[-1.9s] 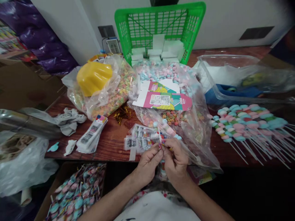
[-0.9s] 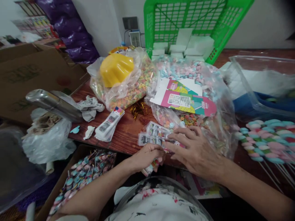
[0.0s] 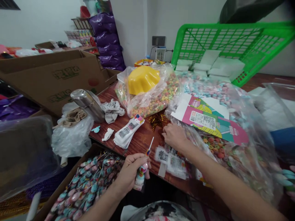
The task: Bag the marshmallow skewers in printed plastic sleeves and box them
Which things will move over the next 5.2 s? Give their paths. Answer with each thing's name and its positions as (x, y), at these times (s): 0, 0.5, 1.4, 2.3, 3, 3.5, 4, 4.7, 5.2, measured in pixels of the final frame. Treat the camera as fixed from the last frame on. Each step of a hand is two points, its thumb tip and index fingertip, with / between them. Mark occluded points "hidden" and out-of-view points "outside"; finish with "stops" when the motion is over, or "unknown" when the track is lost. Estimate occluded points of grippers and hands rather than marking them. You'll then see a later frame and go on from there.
marshmallow skewer in printed sleeve: (142, 174) (147, 167) (201, 172) (231, 207) outside (262, 183) (266, 219) (191, 196) hidden
gold twist tie: hidden (166, 129) (203, 163) (243, 206) outside (270, 177) (266, 191) (210, 214) hidden
left hand: (149, 157)/(149, 166) (154, 152)/(154, 158) (204, 168)/(199, 179) outside outside (257, 198)/(257, 196) (254, 171)/(254, 170) (189, 201)/(197, 198) (118, 190)/(121, 188)
right hand: (164, 133)/(165, 135) (174, 131)/(171, 132) (214, 176)/(213, 171) (251, 217)/(244, 217) outside (279, 186)/(270, 190) (273, 196)/(274, 208) (215, 210)/(213, 215) unknown

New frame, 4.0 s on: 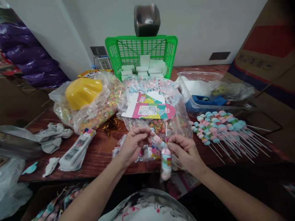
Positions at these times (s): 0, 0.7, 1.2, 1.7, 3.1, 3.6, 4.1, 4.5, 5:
marshmallow skewer in printed sleeve: (166, 162) (133, 177) hidden hidden hidden hidden hidden hidden hidden
gold twist tie: (166, 144) (146, 181) hidden hidden hidden hidden hidden hidden hidden
pastel marshmallow skewer: hidden hidden hidden hidden (192, 146) (164, 150) (163, 153) stops
left hand: (151, 137)/(154, 135) (130, 182)/(138, 176) outside/(78, 218) (139, 163)/(143, 157) (137, 153)/(140, 153) (138, 152)/(137, 154) (137, 152)/(137, 155) (139, 154)/(139, 156) (137, 156)/(140, 158)
right hand: (168, 146)/(170, 152) (147, 176)/(151, 180) unknown

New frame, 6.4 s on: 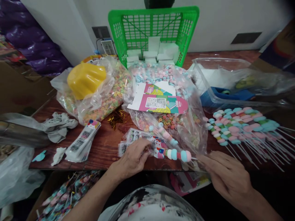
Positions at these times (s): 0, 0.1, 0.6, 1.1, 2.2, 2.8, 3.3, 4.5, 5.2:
pastel marshmallow skewer: (173, 154) (172, 155) (171, 164) (166, 174) (154, 153) (159, 164) (149, 167) (144, 188) (142, 174)
printed plastic sleeve: (154, 150) (155, 151) (171, 164) (166, 174) (154, 153) (159, 164) (149, 167) (144, 188) (142, 174)
left hand: (146, 153)/(153, 146) (151, 157)/(158, 143) (184, 176)/(179, 164) (175, 158)/(174, 162) (156, 150)/(159, 147) (160, 156)/(165, 160) (156, 150)/(156, 159) (166, 180)/(158, 185) (156, 162)/(154, 169)
right hand: (210, 166)/(197, 159) (209, 167)/(196, 161) (204, 164)/(192, 167) (191, 154)/(183, 156) (162, 154)/(160, 153) (168, 154)/(164, 155) (171, 149)/(170, 142) (168, 171)/(155, 168) (164, 158)/(155, 153)

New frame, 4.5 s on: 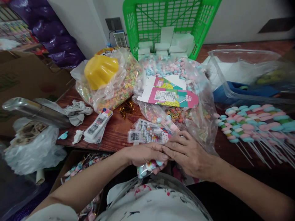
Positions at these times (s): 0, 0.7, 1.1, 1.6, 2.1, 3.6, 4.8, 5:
pastel marshmallow skewer: (151, 166) (149, 156) (149, 162) (126, 153) (104, 155) (102, 148) (142, 144) (149, 143)
printed plastic sleeve: (151, 166) (149, 156) (149, 162) (126, 153) (104, 155) (102, 148) (142, 144) (149, 143)
gold twist tie: hidden hidden hidden hidden hidden (132, 111) (143, 128) (156, 130)
left hand: (172, 160)/(164, 165) (162, 148)/(160, 153) (165, 155)/(162, 160) (130, 147)/(132, 151) (109, 140)/(110, 144) (103, 133)/(105, 136) (148, 131)/(149, 132) (156, 132)/(156, 134)
right hand: (174, 156)/(162, 151) (171, 145)/(163, 140) (170, 148)/(165, 152) (143, 129)/(144, 132) (130, 119)/(131, 121) (135, 109)/(133, 110) (152, 130)/(143, 128) (161, 133)/(160, 128)

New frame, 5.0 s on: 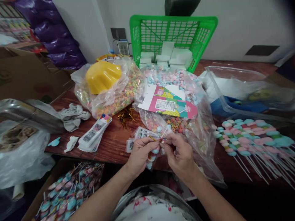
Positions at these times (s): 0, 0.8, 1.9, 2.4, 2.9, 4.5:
pastel marshmallow skewer: (153, 155) (159, 193) (169, 153) (197, 144) (186, 147) hidden
printed plastic sleeve: (153, 155) (159, 193) (169, 153) (197, 144) (186, 147) hidden
gold twist tie: (159, 141) (182, 189) hidden (203, 139) (190, 147) hidden
left hand: (161, 144)/(159, 145) (189, 209)/(181, 200) (194, 171)/(211, 175) (189, 172)/(200, 162) (189, 154)/(187, 127) (152, 157)/(155, 154)
right hand: (165, 145)/(164, 140) (196, 214)/(181, 207) (193, 171)/(185, 168) (210, 145)/(204, 147) (193, 150)/(193, 156) (198, 192)/(190, 191)

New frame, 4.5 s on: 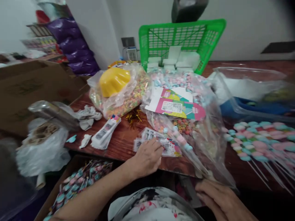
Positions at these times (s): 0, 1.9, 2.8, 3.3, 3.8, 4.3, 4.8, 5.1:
mostly pink marshmallow skewer: hidden (261, 159) (258, 161) (268, 171) (225, 155) (189, 155) (181, 152) (180, 156)
printed plastic sleeve: (161, 148) (161, 148) (162, 144) (162, 147) (163, 146) (161, 148) (164, 149) (167, 154)
left hand: (158, 157)/(161, 154) (165, 148)/(166, 151) (161, 146)/(164, 147) (161, 145)/(161, 147) (161, 145)/(161, 149) (162, 145)/(162, 150) (163, 148)/(165, 145) (166, 155)/(171, 150)
right hand: (206, 194)/(198, 193) (292, 162)/(282, 166) outside/(284, 171) outside (276, 172)/(266, 168) (223, 168)/(212, 163) (214, 169)/(200, 160) (216, 173)/(204, 166)

